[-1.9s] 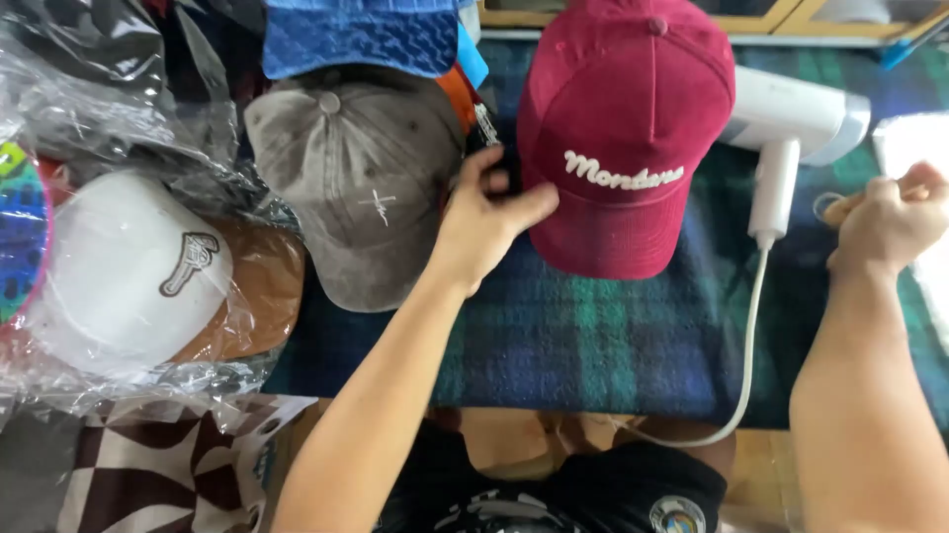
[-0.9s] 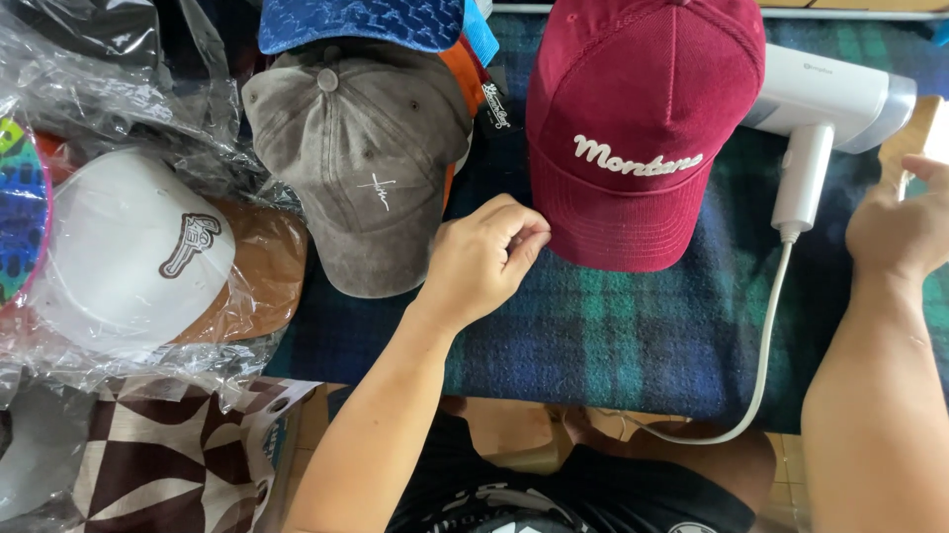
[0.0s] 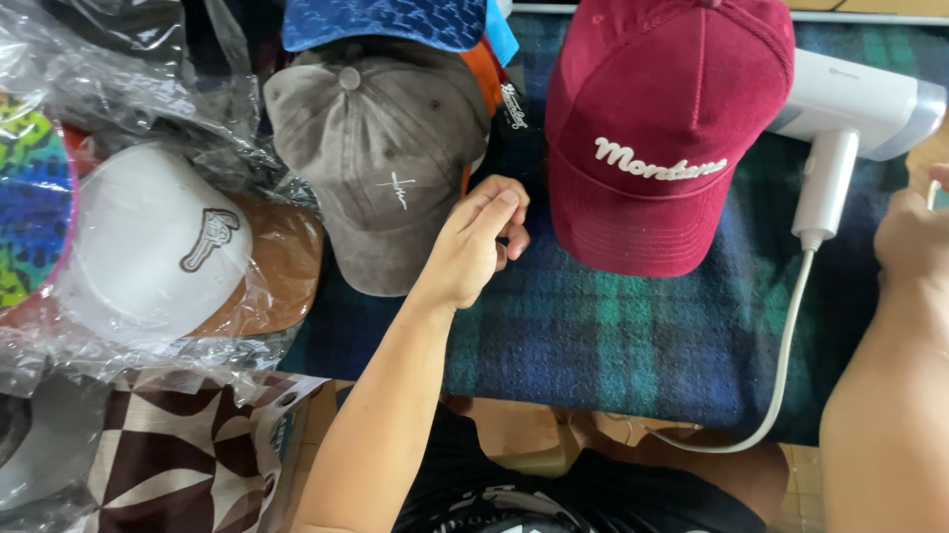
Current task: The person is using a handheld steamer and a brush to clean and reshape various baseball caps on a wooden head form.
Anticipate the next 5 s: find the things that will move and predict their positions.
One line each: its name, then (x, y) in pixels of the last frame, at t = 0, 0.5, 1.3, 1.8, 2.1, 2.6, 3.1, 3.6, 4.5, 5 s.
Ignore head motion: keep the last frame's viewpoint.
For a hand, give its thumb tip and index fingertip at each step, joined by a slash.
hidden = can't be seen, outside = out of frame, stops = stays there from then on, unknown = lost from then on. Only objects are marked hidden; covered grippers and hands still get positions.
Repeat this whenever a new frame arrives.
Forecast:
maroon Montana cap: (664, 129) (664, 129) (695, 104) (718, 98) (739, 72) (889, 19) outside outside outside outside
wooden brush: (928, 170) (937, 168) (934, 156) (936, 166) (928, 166) (939, 152) outside (943, 279) (767, 233) outside
left hand: (512, 192)/(519, 218) (505, 216)/(513, 191) (669, 219)/(687, 216) (689, 206)/(706, 217) (708, 205)/(719, 197) (751, 74)/(698, 52) (831, 191)/(823, 112) (733, 192)/(785, 173) (770, 234)/(728, 277) (740, 184)/(754, 138)
right hand: (916, 178)/(928, 167) (945, 196)/(946, 166) (940, 171)/outside (900, 194)/(938, 176) (896, 196)/(926, 177) (915, 186)/(928, 176) outside outside (842, 294)/(786, 307) outside

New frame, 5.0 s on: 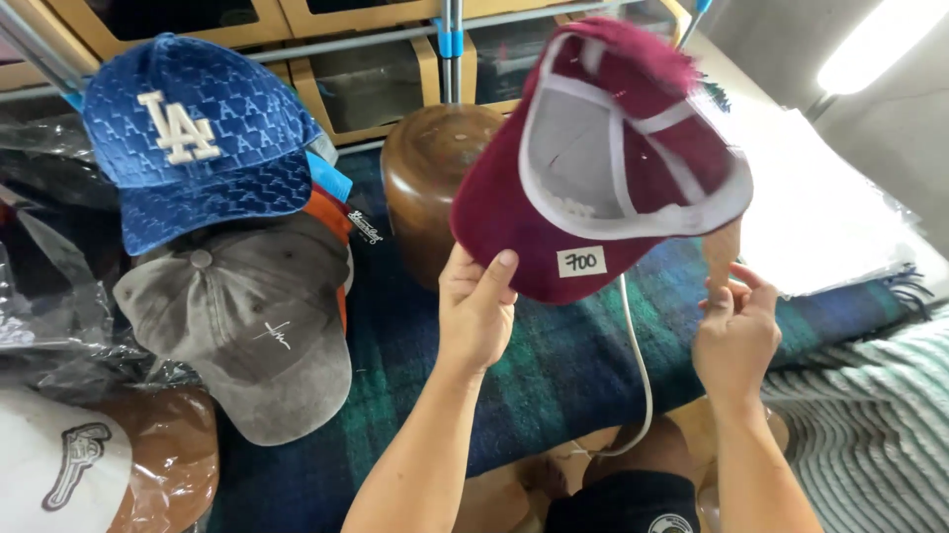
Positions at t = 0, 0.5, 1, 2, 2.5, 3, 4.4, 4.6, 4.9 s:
maroon Montana cap: (601, 160) (619, 155) (621, 178) (401, 283) (104, 128) (120, 141) hidden hidden hidden
wooden brush: (721, 266) (695, 299) stops
left hand: (512, 255)/(509, 223) (552, 282)/(556, 237) (535, 315)/(479, 232) (356, 272)/(351, 158) (136, 239)/(159, 187) (126, 237)/(149, 184) (425, 269)/(378, 217) (569, 336)/(548, 272) outside
right hand: (727, 288)/(731, 271) (604, 369)/(659, 241) (649, 303)/(654, 275) (553, 291)/(497, 259) (285, 160)/(259, 167) (273, 250)/(284, 197) (546, 376)/(543, 362) (769, 454)/(765, 437) outside

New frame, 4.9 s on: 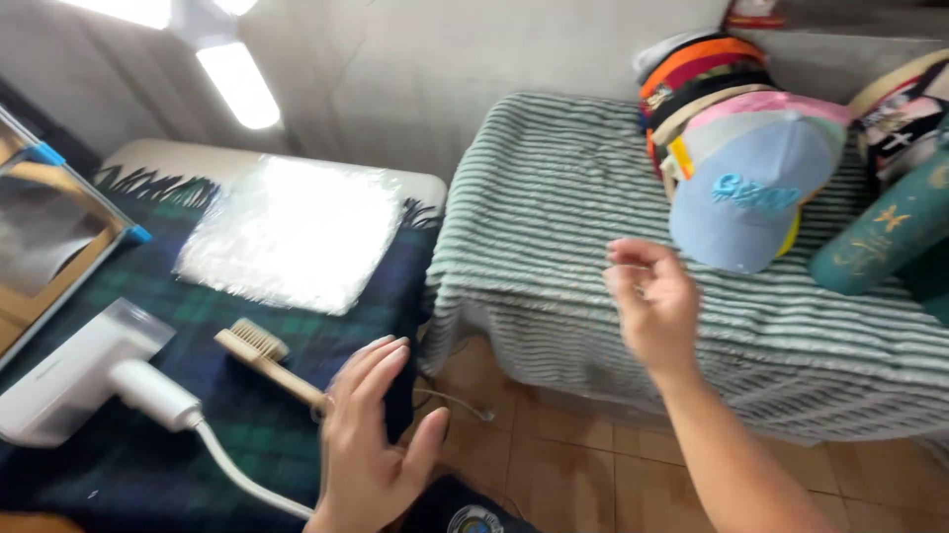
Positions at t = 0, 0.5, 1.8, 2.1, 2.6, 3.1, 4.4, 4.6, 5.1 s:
light blue mesh trucker cap: (753, 190) (746, 177) (554, 164) (302, 306) (42, 517) outside outside outside outside
left hand: (434, 411)/(401, 356) (692, 236)/(657, 216) (515, 258)/(509, 238) (314, 472)/(302, 371) outside outside outside outside outside
right hand: (616, 273)/(620, 253) (738, 240)/(784, 224) (611, 306)/(623, 222) (415, 349)/(401, 333) (249, 428)/(252, 407) outside outside outside (120, 395)/(127, 364)

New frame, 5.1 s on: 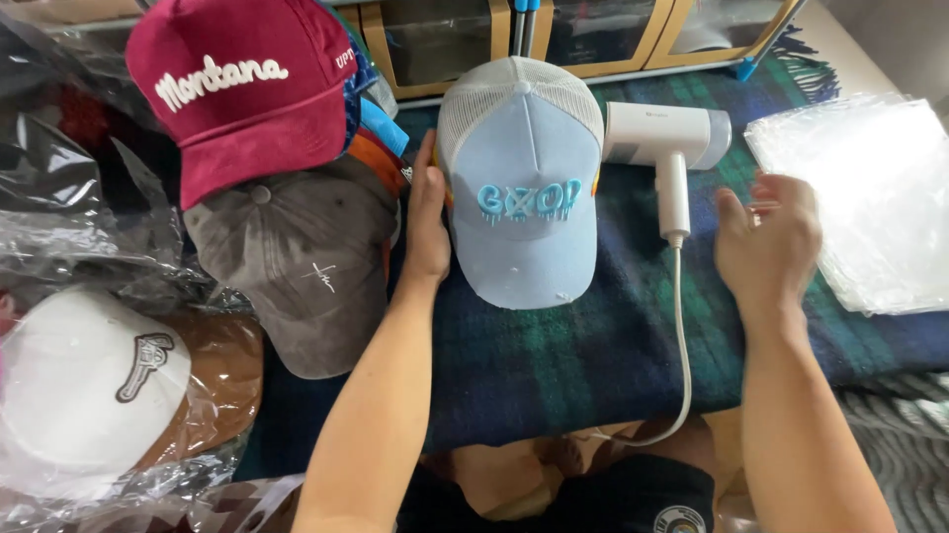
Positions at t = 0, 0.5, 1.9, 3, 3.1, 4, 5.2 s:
wooden brush: (762, 212) (803, 215) (632, 205) (544, 317) (526, 298) (511, 139) (592, 146)
left hand: (428, 172)/(427, 132) (480, 197)/(433, 122) (493, 201)/(427, 125) (354, 167)/(429, 123) (354, 167)/(431, 123) (373, 171)/(426, 124) (511, 217)/(437, 125)
right hand: (728, 195)/(757, 182) (799, 237)/(812, 202) (621, 221)/(634, 208) (497, 335)/(520, 318) (482, 295)/(506, 295) (508, 148)/(528, 114) (609, 157)/(621, 132)

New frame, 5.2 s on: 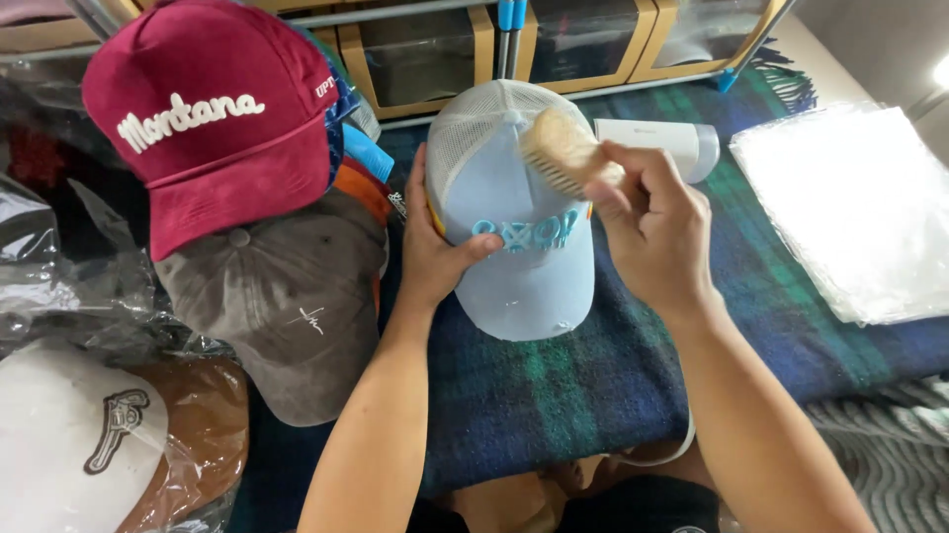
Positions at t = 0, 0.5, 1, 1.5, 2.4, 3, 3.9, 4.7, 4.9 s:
wooden brush: (586, 170) (597, 232) (573, 279) (637, 188) (620, 137) (613, 106) (610, 67) (493, 90) (425, 94)
left hand: (503, 243)/(420, 149) (484, 234)/(418, 149) (471, 226)/(416, 149) (413, 208)/(418, 149) (513, 256)/(425, 144) (514, 253)/(428, 147) (515, 256)/(430, 148) (388, 212)/(429, 154) (359, 214)/(406, 156)
right hand: (603, 180)/(614, 153) (594, 253)/(603, 230) (565, 289)/(579, 251) (626, 212)/(634, 197) (627, 121)/(624, 132) (601, 77)/(631, 131) (608, 65)/(601, 60) (459, 73)/(507, 84) (400, 90)/(487, 92)

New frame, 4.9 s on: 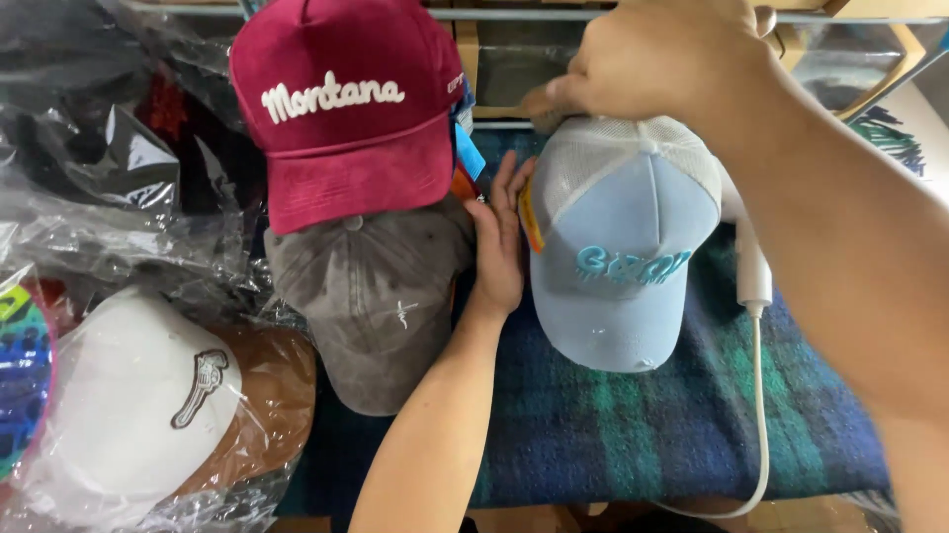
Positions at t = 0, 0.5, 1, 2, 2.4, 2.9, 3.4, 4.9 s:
wooden brush: (560, 98) (517, 108) (573, 100) (762, 181) (763, 233) (893, 252) (871, 282) (871, 282)
light blue mesh trucker cap: (620, 240) (620, 240) (620, 240) (615, 231) (620, 228) (622, 233) (622, 231) (596, 229)
white handheld steamer: (746, 237) (746, 237) (746, 237) (746, 237) (746, 237) (746, 237) (770, 202) (767, 354)
left hand: (465, 205)/(512, 153) (443, 198)/(505, 150) (446, 201)/(505, 152) (452, 196)/(523, 152) (455, 194)/(526, 150) (475, 198)/(533, 153) (563, 231)/(532, 156) (559, 241)/(511, 154)
right hand: (537, 90)/(617, 105) (506, 117)/(610, 106) (552, 91)/(610, 84) (754, 148)/(738, 220) (756, 208)/(729, 225) (830, 269)/(861, 258) (734, 241)/(761, 253) (775, 418)/(721, 385)

